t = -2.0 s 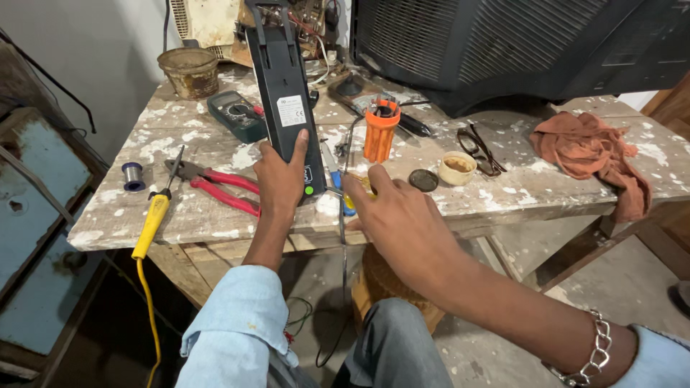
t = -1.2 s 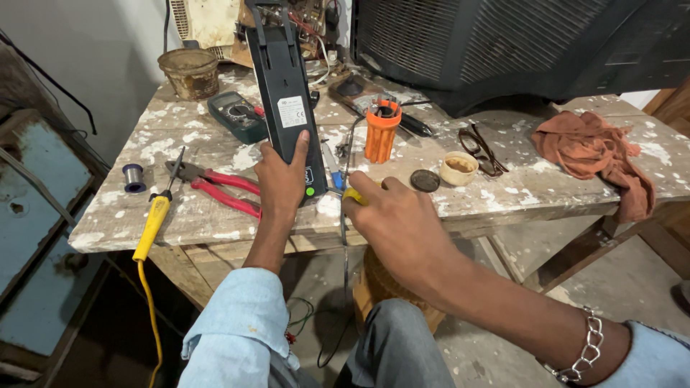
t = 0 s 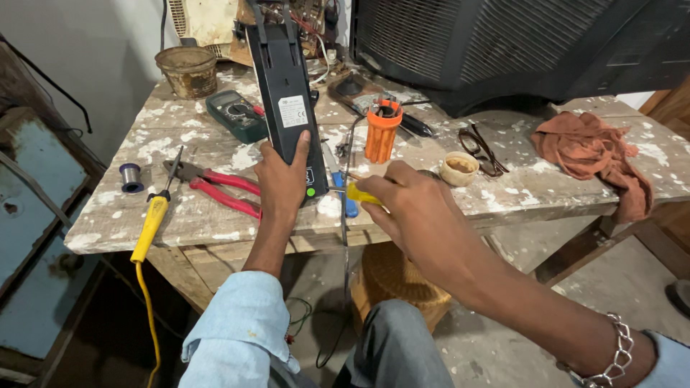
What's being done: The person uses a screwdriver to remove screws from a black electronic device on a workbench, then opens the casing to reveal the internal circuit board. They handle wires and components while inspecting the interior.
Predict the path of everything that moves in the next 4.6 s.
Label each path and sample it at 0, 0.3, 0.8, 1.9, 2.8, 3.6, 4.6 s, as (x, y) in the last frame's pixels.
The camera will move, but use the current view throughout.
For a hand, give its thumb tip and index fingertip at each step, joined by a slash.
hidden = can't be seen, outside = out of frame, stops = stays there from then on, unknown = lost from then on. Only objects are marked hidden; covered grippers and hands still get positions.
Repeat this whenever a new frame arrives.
black and white rectangular electronic device: (289, 103) (289, 104) (289, 106) (237, 128) (246, 119) (285, 105) (274, 118)
large yellow-handled screwdriver: (361, 193) (365, 190) (419, 168) (359, 210) (365, 193) (348, 178) (362, 146)
left hand: (308, 129)/(279, 144) (309, 129)/(280, 141) (310, 135)/(279, 140) (215, 130)/(250, 110) (229, 120)/(274, 109) (265, 124)/(320, 114) (308, 129)/(319, 122)
right hand: (369, 208)/(365, 187) (391, 214)/(365, 201) (434, 180)/(435, 153) (375, 232)/(363, 212) (372, 213)/(367, 196) (327, 179)/(336, 193) (334, 151)/(339, 166)

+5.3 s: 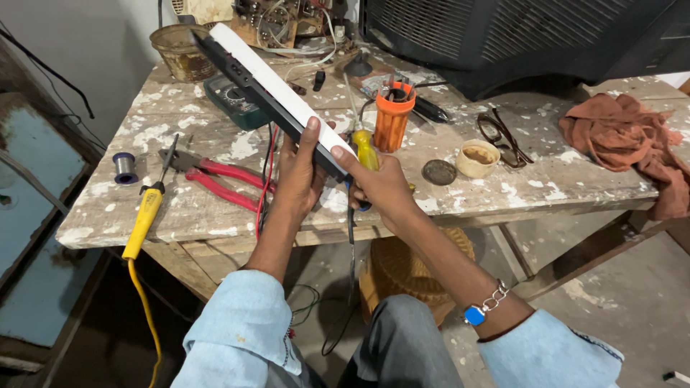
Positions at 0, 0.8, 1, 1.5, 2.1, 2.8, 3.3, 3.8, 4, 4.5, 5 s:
black and white rectangular electronic device: (280, 103) (304, 134) (309, 134) (308, 137) stops
large yellow-handled screwdriver: (363, 143) (349, 152) (348, 148) (345, 148) (344, 143) (338, 146) stops
left hand: (315, 110)/(317, 106) (339, 130)/(273, 137) (341, 130)/(276, 139) (343, 137)/(295, 138) (332, 149)/(300, 143) (303, 166)/(292, 164) (291, 167)/(282, 162) (289, 176)/(283, 173) (290, 177)/(284, 173) (289, 187)/(282, 170) (292, 188)/(286, 175)
right hand: (336, 153)/(341, 161) (327, 168)/(336, 176) (328, 166)/(333, 173) (333, 162)/(336, 169) (338, 163)/(344, 137) (335, 185)/(339, 155) (334, 188)/(334, 155) (328, 192)/(331, 159) (328, 189)/(331, 158) (330, 188)/(329, 156) (334, 185)/(337, 158)

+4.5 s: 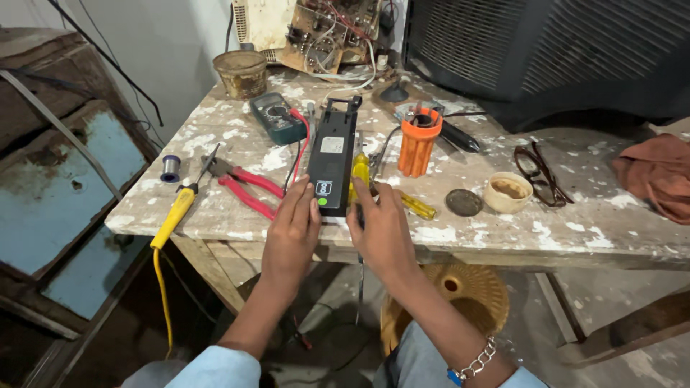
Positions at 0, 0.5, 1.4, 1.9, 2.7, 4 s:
left hand: (314, 203)/(309, 185) (316, 204)/(313, 190) (336, 221)/(317, 190) (359, 224)/(329, 189) (351, 227)/(316, 188) (386, 226)/(335, 168)
right hand: (354, 208)/(357, 176) (358, 205)/(364, 179) (359, 209)/(368, 183) (375, 207)/(383, 183) (363, 208)/(375, 186) (436, 220)/(420, 184)

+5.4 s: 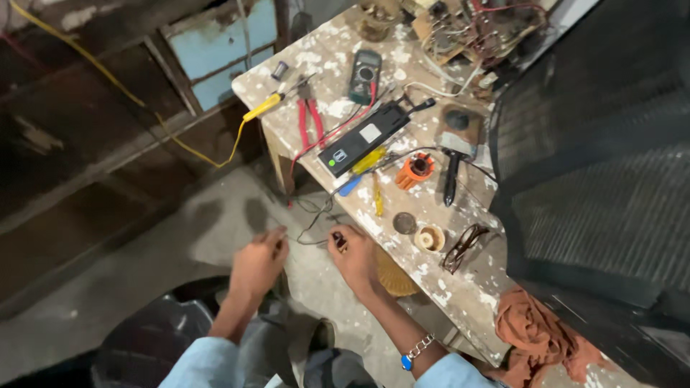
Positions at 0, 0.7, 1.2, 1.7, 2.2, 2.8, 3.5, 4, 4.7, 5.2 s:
left hand: (286, 245)/(283, 230) (241, 267)/(236, 268) (250, 281)/(243, 287) (254, 307)/(248, 316) (275, 331)/(270, 341) (283, 319)/(262, 286) (274, 314)/(247, 290) (280, 314)/(258, 297) (246, 310)/(237, 293) (244, 316)/(237, 310)
right hand: (330, 238)/(332, 231) (291, 239)/(291, 234) (315, 237)/(317, 233) (325, 262)/(326, 257) (313, 284)/(312, 278) (308, 283)/(307, 274) (305, 273)/(303, 264) (305, 270)/(303, 262) (291, 256)/(288, 249) (293, 248)/(292, 241)

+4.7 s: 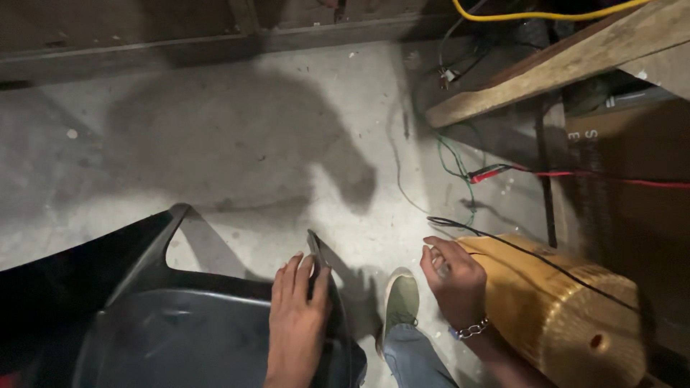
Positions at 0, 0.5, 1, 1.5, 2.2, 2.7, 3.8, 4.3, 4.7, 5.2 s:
left hand: (323, 296)/(322, 264) (317, 305)/(309, 288) (340, 345)/(351, 317) (353, 357)/(346, 336) (324, 324)/(321, 294) (391, 304)/(383, 291) (412, 263)/(410, 254) (408, 258)/(405, 247) (407, 250)/(403, 244) (404, 215)/(401, 207)
right hand: (425, 251)/(428, 239) (436, 241)/(441, 230) (421, 275)/(424, 266) (525, 255)/(517, 253) (633, 300)/(627, 295) (441, 249)/(443, 246) (447, 230)/(447, 231) (447, 230)/(449, 231) (437, 203)/(438, 201) (427, 215)/(415, 207)

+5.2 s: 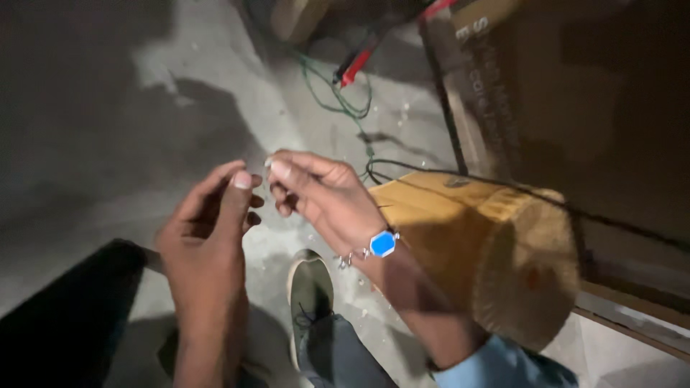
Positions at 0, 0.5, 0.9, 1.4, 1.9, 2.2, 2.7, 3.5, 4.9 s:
tiny silver screw: (268, 163) (343, 199) hidden hidden hidden hidden outside hidden hidden
left hand: (241, 178)/(241, 166) (308, 235)/(311, 193) unknown
right hand: (286, 169)/(268, 163) (387, 218)/(337, 203) unknown

